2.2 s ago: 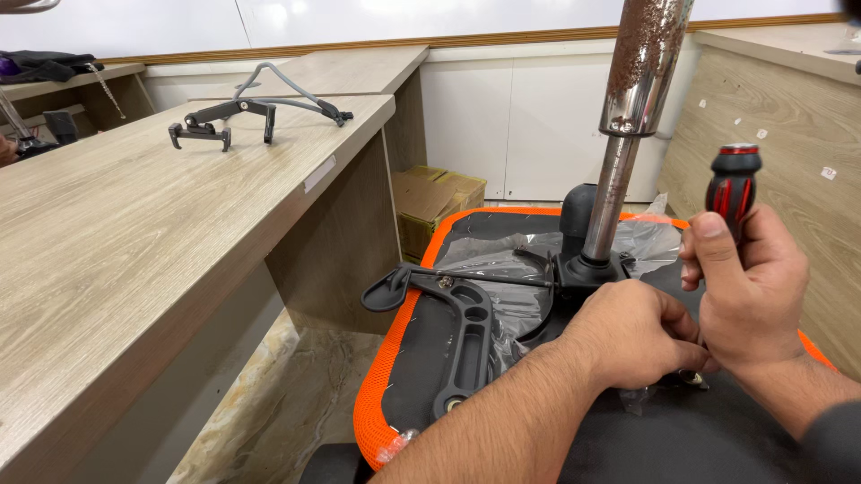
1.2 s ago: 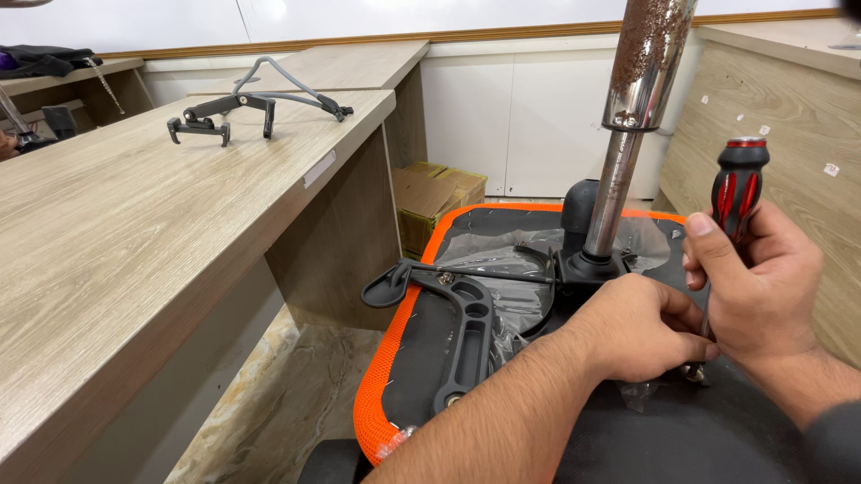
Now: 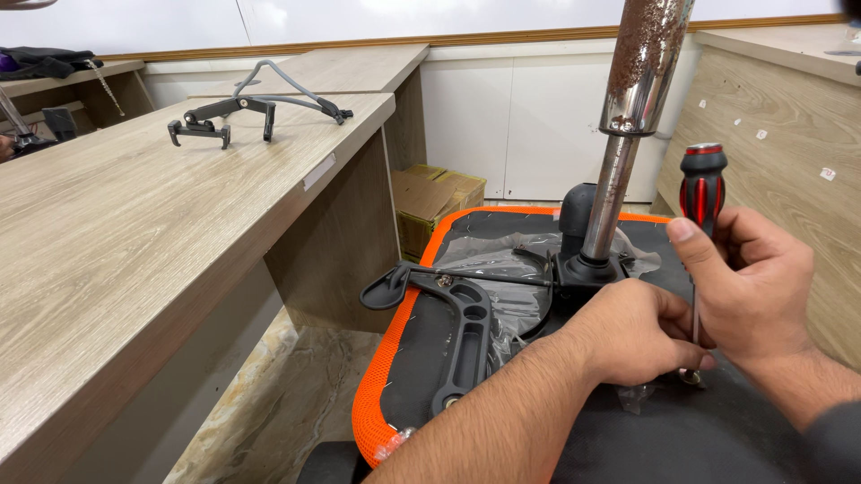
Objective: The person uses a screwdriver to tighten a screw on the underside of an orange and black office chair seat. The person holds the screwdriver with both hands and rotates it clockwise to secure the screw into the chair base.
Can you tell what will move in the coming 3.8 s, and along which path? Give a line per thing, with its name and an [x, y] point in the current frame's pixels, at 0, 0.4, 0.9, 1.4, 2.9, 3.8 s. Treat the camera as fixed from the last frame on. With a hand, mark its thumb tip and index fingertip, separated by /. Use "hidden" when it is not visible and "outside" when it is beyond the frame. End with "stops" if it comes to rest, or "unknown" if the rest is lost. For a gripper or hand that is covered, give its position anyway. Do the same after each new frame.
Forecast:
red and black screwdriver: [701, 215] [711, 219] [725, 214] [730, 203] stops
right hand: [679, 228]/[686, 238] [680, 229]/[687, 237] [699, 218]/[695, 221] [710, 215]/[687, 222] [716, 213]/[687, 222] [719, 215]/[683, 222]

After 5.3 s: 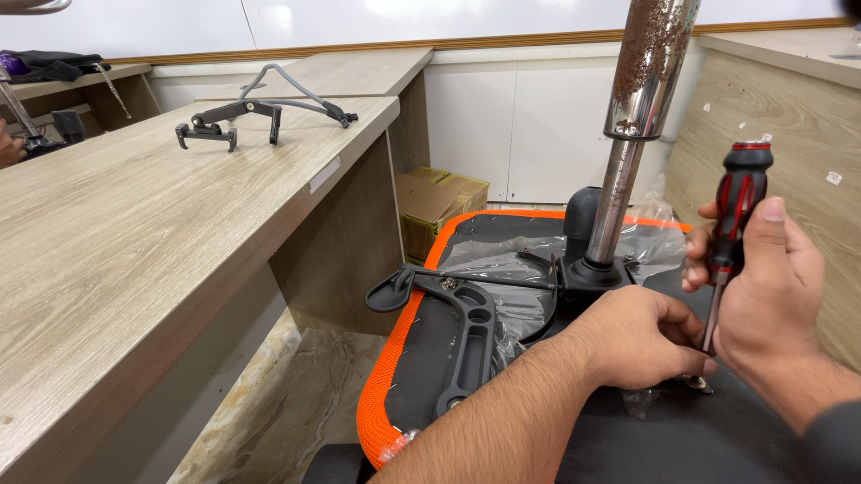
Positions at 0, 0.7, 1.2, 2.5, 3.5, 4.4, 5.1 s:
red and black screwdriver: [729, 239] [726, 240] [721, 213] [727, 236] stops
left hand: [711, 377]/[700, 356] [719, 375]/[699, 357] [716, 382]/[678, 367] [717, 382]/[707, 358] [715, 379]/[708, 362] [718, 377]/[711, 359] [719, 371]/[709, 355]
right hand: [774, 201]/[715, 214] [778, 206]/[706, 209] [702, 219]/[705, 211] [793, 131]/[709, 166] [798, 132]/[727, 158] [800, 137]/[743, 159] [784, 134]/[743, 160]

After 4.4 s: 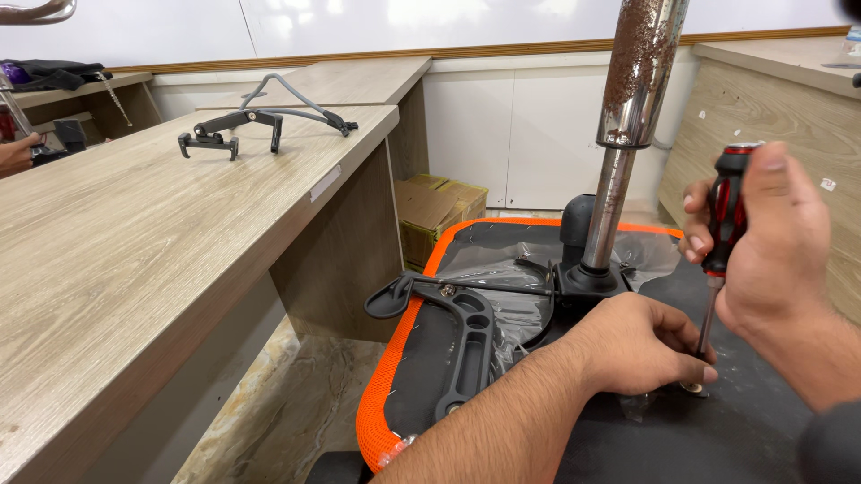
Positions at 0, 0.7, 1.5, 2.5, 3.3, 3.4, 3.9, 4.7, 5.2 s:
red and black screwdriver: [722, 242] [721, 243] [711, 242] [741, 200] [729, 240] [717, 241] [718, 240] [747, 191] [742, 187]
left hand: [711, 384]/[705, 367] [712, 378]/[702, 362] [710, 376]/[683, 358] [713, 371]/[680, 356] [723, 371]/[701, 358] [720, 374]/[684, 359] [720, 378]/[694, 361] [716, 382]/[683, 363] [720, 382]/[685, 366]
right hand: [781, 150]/[729, 171] [766, 147]/[729, 172] [759, 197]/[698, 222] [721, 206]/[718, 213] [770, 197]/[710, 205] [736, 195]/[730, 188] [766, 196]/[703, 206] [729, 200]/[744, 183] [733, 195]/[734, 187]

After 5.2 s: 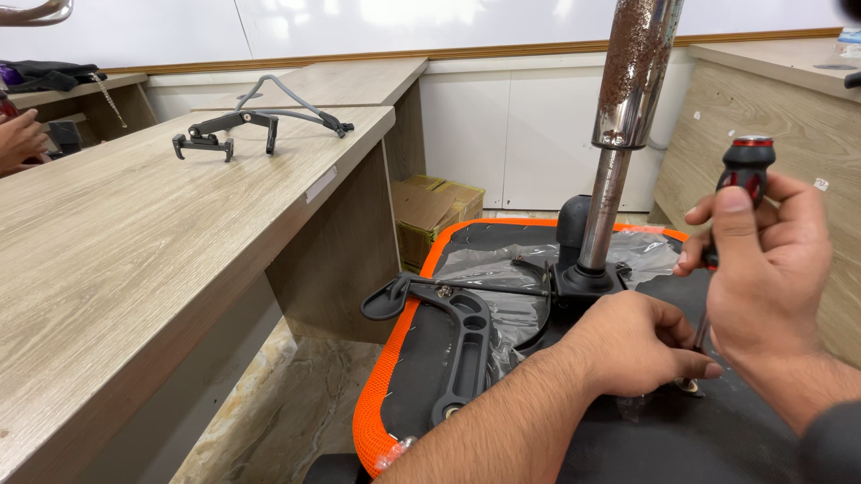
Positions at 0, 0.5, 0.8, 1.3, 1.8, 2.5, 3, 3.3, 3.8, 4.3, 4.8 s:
red and black screwdriver: [743, 186] [717, 231] [731, 182] [722, 233] [707, 236] [710, 235] [726, 186] [713, 236] [706, 233] [723, 238] [715, 238]
right hand: [734, 194]/[735, 185] [738, 188]/[720, 192] [717, 191]/[732, 180] [756, 190]/[741, 183] [730, 191]/[718, 190] [736, 190]/[699, 196] [711, 199]/[714, 194] [739, 191]/[720, 197] [732, 191]/[715, 191] [761, 192]/[707, 197] [743, 206]/[718, 208]

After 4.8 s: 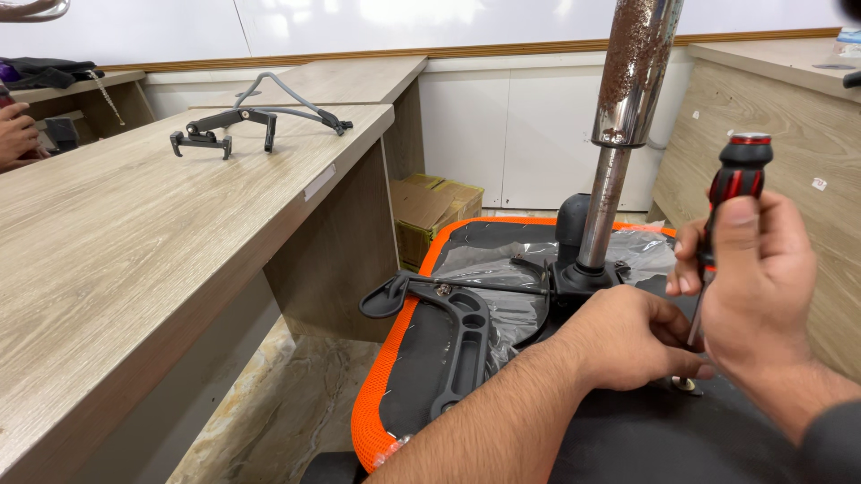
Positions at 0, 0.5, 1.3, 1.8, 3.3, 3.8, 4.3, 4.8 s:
red and black screwdriver: [712, 235] [726, 208] [712, 219] [730, 210] [697, 233] [716, 235] [720, 217] [725, 209]
left hand: [711, 382]/[683, 354] [701, 381]/[685, 356] [702, 361]/[677, 349] [701, 358]/[673, 349] [700, 369]/[680, 349] stops
right hand: [740, 202]/[714, 205] [712, 220]/[712, 215] [724, 221]/[712, 217] [718, 224]/[704, 223] [715, 221]/[696, 217] [744, 215]/[692, 222] [708, 224]/[704, 216] [715, 222]/[709, 220]

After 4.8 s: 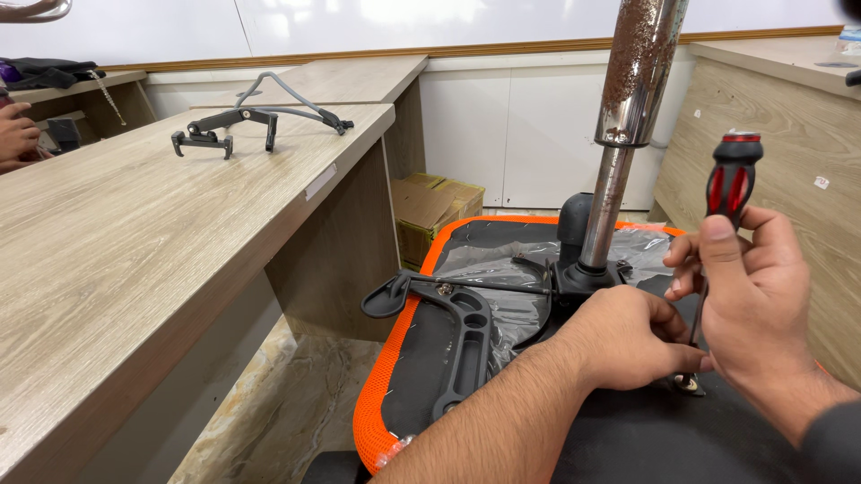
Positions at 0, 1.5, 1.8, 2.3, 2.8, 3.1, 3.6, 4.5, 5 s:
red and black screwdriver: [725, 208] [714, 236] [717, 235] [733, 225] [706, 239] [703, 236] [712, 239] [710, 239] [721, 240]
left hand: [705, 374]/[674, 352] [706, 374]/[679, 352] [696, 387]/[685, 356] stops
right hand: [715, 221]/[709, 219] [735, 217]/[716, 215] [750, 217]/[698, 219] [709, 222]/[729, 207] [717, 213]/[700, 212] [758, 156]/[675, 181] [710, 162]/[702, 168] [691, 152]/[699, 147] [738, 129]/[710, 142]

